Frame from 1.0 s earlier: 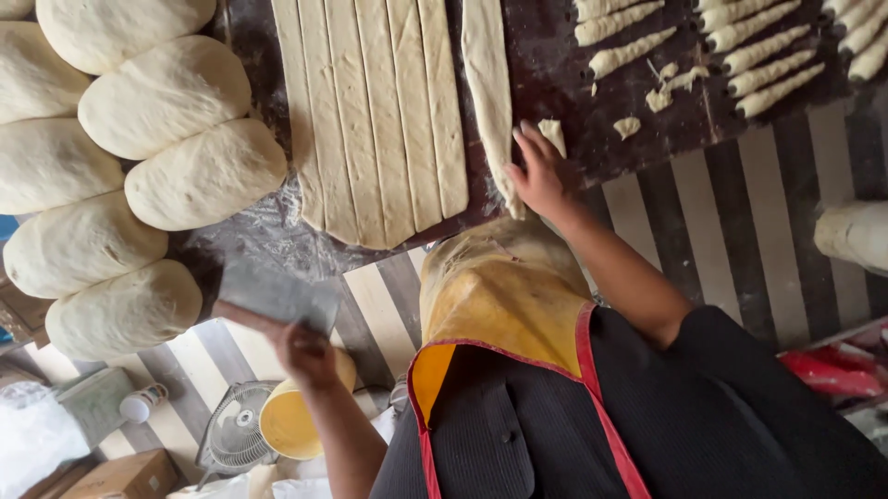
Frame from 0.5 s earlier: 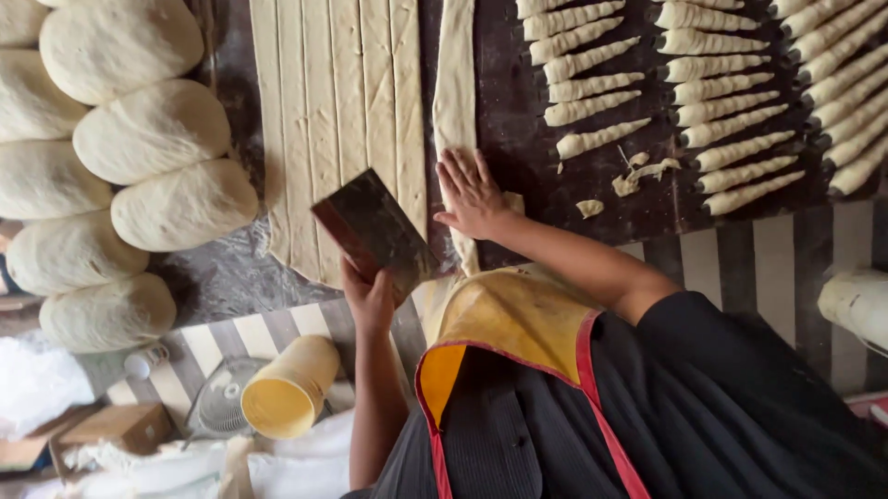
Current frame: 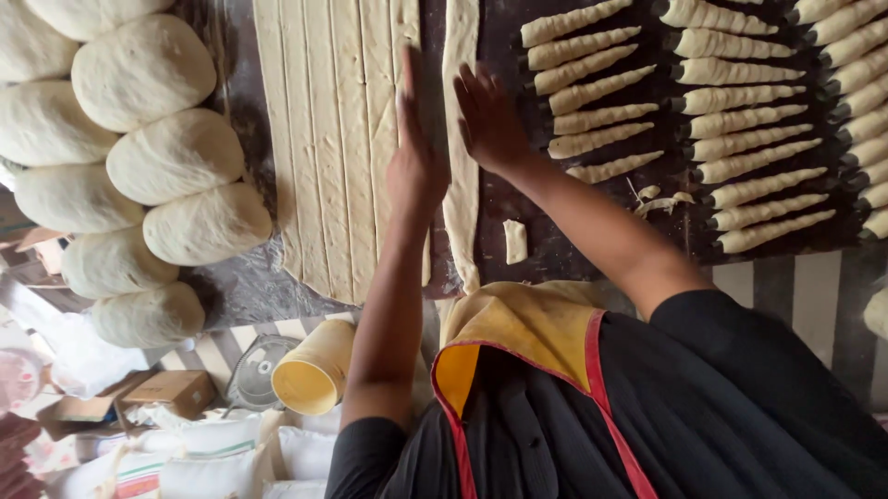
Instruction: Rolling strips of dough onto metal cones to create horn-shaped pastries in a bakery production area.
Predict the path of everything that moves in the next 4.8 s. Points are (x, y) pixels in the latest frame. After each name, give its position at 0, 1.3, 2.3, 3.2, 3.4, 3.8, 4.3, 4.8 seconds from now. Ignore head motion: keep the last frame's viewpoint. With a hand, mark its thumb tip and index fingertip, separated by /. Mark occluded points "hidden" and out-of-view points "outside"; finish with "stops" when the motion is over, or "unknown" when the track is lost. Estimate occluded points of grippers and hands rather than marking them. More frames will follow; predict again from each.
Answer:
metal dough scraper with wooden handle: (409, 97) (443, 216) (425, 315) (279, 294) (277, 294) (316, 179) stops
thin dough trimming: hidden (445, 151) (459, 181) (583, 319) (595, 299) (346, 337) stops
left hand: (441, 134)/(397, 90) (444, 265)/(434, 223) (415, 368)/(394, 333) (289, 311)/(265, 303) (291, 305)/(270, 308) (308, 301)/(294, 308) (460, 342)/(454, 338) (432, 299)/(429, 293)
right hand: (457, 119)/(456, 77) (454, 203)/(455, 167) (463, 191)/(481, 178) (648, 231)/(649, 218) (662, 239)/(674, 226) (664, 248)/(674, 235) (521, 275)/(511, 266) (461, 283)/(458, 277)

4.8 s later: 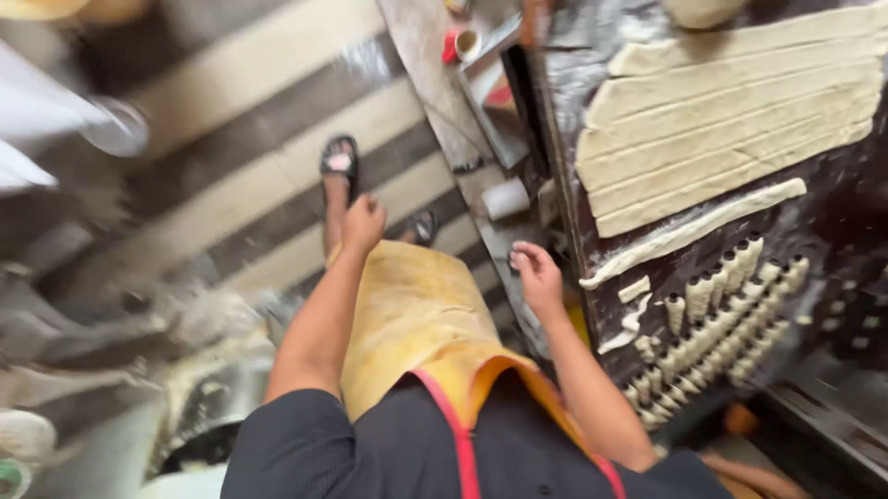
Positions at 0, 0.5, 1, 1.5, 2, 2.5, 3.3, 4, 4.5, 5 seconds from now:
black rectangular tray: hidden (503, 54) (432, 109) (356, 171) (353, 179) (346, 165) (317, 166) (321, 168) (326, 167) (338, 174)
bunch of metal cone molds: hidden hidden hidden (411, 132) (398, 125) (380, 117) (364, 113) (364, 116) (365, 81) (377, 105)
left hand: (383, 205)/(373, 194) (522, 84)/(471, 57) (411, 120)/(410, 95) (276, 248)/(271, 221) (279, 263)/(272, 238) (267, 269)/(259, 245) (232, 257)/(223, 230) (227, 262)/(222, 232) (232, 267)/(226, 235) (240, 259)/(234, 230)
right hand: (521, 247)/(518, 239) (468, 362)/(470, 353) (496, 336)/(494, 326) (445, 204)/(452, 181) (417, 168)/(455, 132) (396, 119)/(439, 76) (418, 129)/(424, 118) (414, 190)/(409, 176) (341, 134)/(388, 81) (354, 117)/(370, 114)

